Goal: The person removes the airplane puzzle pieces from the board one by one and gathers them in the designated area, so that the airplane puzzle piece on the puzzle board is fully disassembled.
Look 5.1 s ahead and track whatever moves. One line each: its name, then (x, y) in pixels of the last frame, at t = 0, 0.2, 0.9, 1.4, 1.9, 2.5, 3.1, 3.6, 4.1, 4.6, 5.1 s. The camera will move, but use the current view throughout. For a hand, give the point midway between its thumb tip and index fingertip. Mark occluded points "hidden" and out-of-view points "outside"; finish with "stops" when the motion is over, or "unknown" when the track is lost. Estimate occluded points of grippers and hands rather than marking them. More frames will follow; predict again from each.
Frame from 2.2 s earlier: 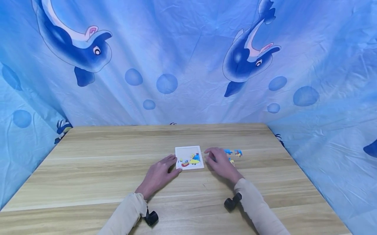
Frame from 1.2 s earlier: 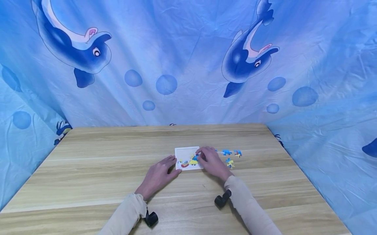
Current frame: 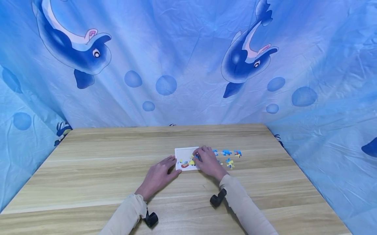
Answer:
blue and yellow puzzle piece with red spot: (196, 158) (196, 158) (196, 157) (196, 157) (196, 157) (196, 157) (205, 158) (214, 159) (223, 159) (231, 160) (237, 162)
right hand: (190, 158) (190, 158) (190, 157) (190, 158) (191, 158) (192, 157) (201, 158) (211, 159) (221, 159) (228, 160) (234, 161)

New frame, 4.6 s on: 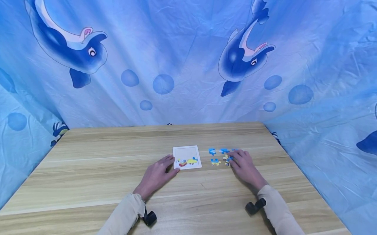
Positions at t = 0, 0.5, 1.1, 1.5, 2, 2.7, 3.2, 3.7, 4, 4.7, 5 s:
blue and yellow puzzle piece with red spot: (229, 158) (234, 160) (238, 161) stops
right hand: (226, 159) (232, 160) (237, 161) (237, 161) (238, 161) (229, 158) (210, 159) (196, 160) (189, 161) (179, 163) (177, 163)

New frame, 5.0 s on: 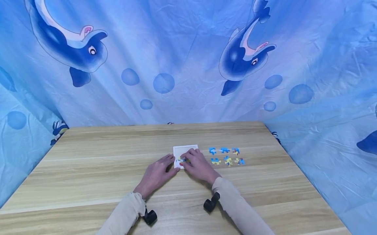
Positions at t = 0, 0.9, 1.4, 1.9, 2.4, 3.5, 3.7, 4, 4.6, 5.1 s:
white corner puzzle piece with red airplane mouth: (180, 163) (180, 162) (180, 161) (180, 161) (179, 161) (192, 164) (196, 164) (202, 165) (213, 167) (217, 170)
right hand: (177, 162) (176, 162) (175, 161) (175, 161) (175, 160) (189, 161) (192, 162) (199, 163) (211, 165) (216, 170)

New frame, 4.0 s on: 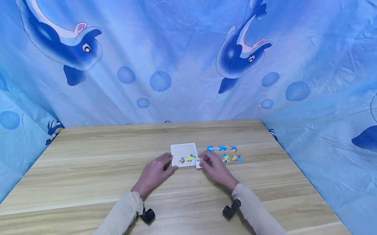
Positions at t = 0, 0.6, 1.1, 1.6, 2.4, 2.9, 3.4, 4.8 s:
white corner puzzle piece with red airplane mouth: (200, 163) (211, 165) (215, 168) (217, 171) stops
right hand: (196, 161) (208, 163) (213, 168) (215, 171) (215, 173) (215, 174) (213, 168) (188, 161)

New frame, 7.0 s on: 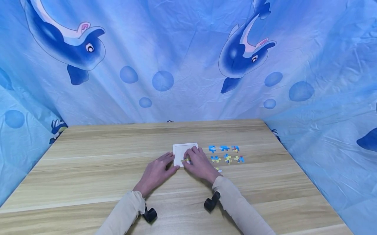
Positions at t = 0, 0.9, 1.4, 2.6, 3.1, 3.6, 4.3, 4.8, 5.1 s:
yellow and white edge puzzle piece: (187, 161) (187, 160) (188, 160) (187, 159) (186, 159) (186, 161) (197, 161) (204, 162) (208, 163)
right hand: (180, 162) (180, 161) (182, 160) (181, 161) (180, 161) (183, 160) (194, 162) (201, 162) (206, 163)

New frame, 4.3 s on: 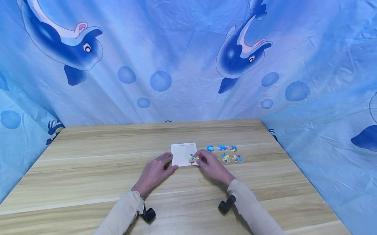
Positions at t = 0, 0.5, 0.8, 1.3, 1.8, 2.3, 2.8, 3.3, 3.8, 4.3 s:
yellow and white edge puzzle piece: (196, 161) (202, 162) (206, 162) (211, 164) (220, 165) (225, 166) (228, 169) stops
right hand: (192, 161) (199, 162) (204, 162) (210, 163) (218, 164) (224, 166) (228, 169) stops

